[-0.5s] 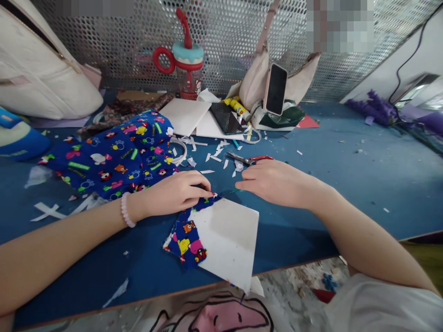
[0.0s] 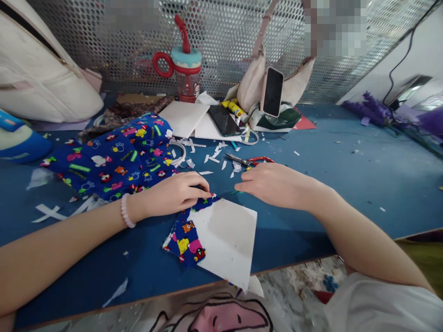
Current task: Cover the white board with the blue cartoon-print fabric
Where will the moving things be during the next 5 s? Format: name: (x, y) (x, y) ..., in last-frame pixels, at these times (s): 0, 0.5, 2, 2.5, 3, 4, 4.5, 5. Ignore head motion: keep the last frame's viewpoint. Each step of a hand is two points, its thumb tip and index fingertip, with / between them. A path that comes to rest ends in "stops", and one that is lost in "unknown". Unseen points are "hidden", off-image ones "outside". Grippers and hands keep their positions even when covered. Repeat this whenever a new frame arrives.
white board with blue cartoon-print fabric attached: (217, 239) (217, 239) (218, 235) (217, 235) (217, 234) (221, 231) (205, 252) (202, 260)
left hand: (201, 195)/(212, 199) (201, 193)/(215, 194) (198, 190)/(203, 191) (199, 192)/(208, 193) (198, 194)/(213, 195) (200, 186)/(205, 185) (204, 188)/(206, 187) (203, 190)/(207, 187)
right hand: (249, 186)/(245, 193) (249, 183)/(247, 191) (233, 190)/(238, 196) (234, 189)/(238, 196) (235, 185)/(239, 192) (222, 197)/(226, 193) (231, 216)/(232, 223) (223, 227)/(233, 231)

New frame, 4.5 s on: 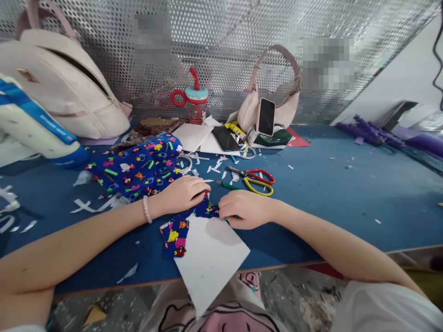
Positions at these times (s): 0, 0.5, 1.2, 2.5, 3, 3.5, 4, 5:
white board with blue cartoon-print fabric attached: (204, 249) (202, 255) (201, 254) (220, 225) (212, 189) (219, 175) (222, 171) (219, 176)
left hand: (206, 193)/(208, 193) (206, 195)/(209, 193) (195, 215)/(203, 201) (184, 217)/(194, 196) (182, 200)/(187, 186) (188, 215)/(186, 220) (178, 202)/(175, 204) (188, 212)/(189, 215)
right hand: (229, 218)/(229, 225) (221, 225)/(230, 230) (220, 224)/(228, 230) (224, 194)/(217, 183) (236, 174)/(244, 163) (247, 167)/(253, 157) (250, 165)/(256, 155) (246, 168)/(250, 161)

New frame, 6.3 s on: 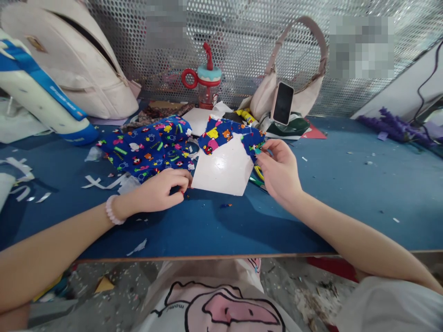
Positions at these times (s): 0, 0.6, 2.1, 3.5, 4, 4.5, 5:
white board with blue cartoon-print fabric attached: (226, 157) (226, 160) hidden (194, 164) stops
green-handled craft knife: (256, 183) (256, 183) (243, 174) (219, 193) (217, 196) stops
left hand: (182, 192)/(178, 197) (189, 186)/(188, 192) unknown
right hand: (256, 156)/(264, 149) (253, 156)/(262, 150) (244, 178)/(247, 178) (231, 194)/(227, 193) (229, 197)/(226, 198) stops

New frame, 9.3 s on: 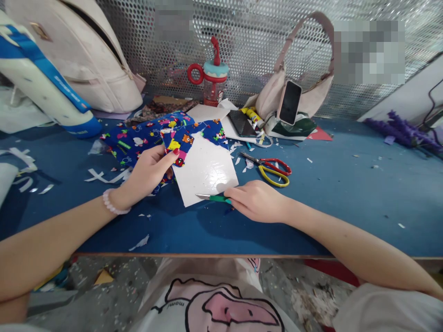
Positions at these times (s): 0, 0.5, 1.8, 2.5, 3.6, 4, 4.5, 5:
white board with blue cartoon-print fabric attached: (201, 162) hidden (191, 136) (190, 135) (191, 135) (191, 134) (193, 136) (193, 139)
green-handled craft knife: (219, 198) (225, 182) (220, 166) (220, 165) (220, 166) (220, 165) (220, 166) (217, 168)
right hand: (230, 200)/(228, 201) (236, 186)/(224, 183) (241, 175)/(222, 168) (241, 176)/(223, 167) (241, 176)/(223, 167) (241, 176)/(223, 166) (239, 178)/(221, 168) (238, 179)/(219, 170)

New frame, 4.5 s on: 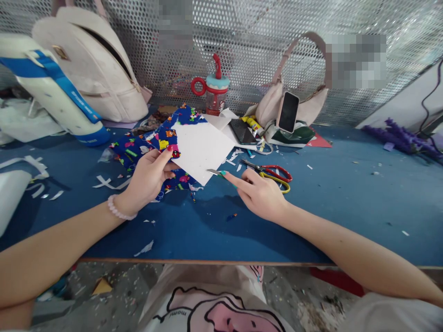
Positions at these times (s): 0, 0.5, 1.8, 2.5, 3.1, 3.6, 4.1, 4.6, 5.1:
white board with blue cartoon-print fabric attached: (196, 145) (197, 148) (197, 162) (211, 189) (219, 202) (220, 203) (222, 204) (221, 203) (226, 202)
green-handled craft knife: (221, 173) (219, 175) (221, 186) (231, 181) (228, 182) (226, 182) (224, 181) (225, 181) (228, 185)
left hand: (174, 148)/(173, 153) (175, 149)/(174, 154) (181, 156)/(181, 160) (193, 179)/(184, 190) (205, 216)/(207, 221) (212, 219)/(212, 226) (212, 219)/(212, 227) (209, 219)/(208, 228) (204, 220)/(203, 228)
right hand: (241, 184)/(223, 175) (239, 186)/(221, 177) (236, 191)/(217, 184) (238, 187)/(221, 179) (233, 187)/(218, 178) (232, 186)/(216, 178) (231, 186)/(216, 178) (231, 186)/(216, 178) (236, 188)/(218, 181)

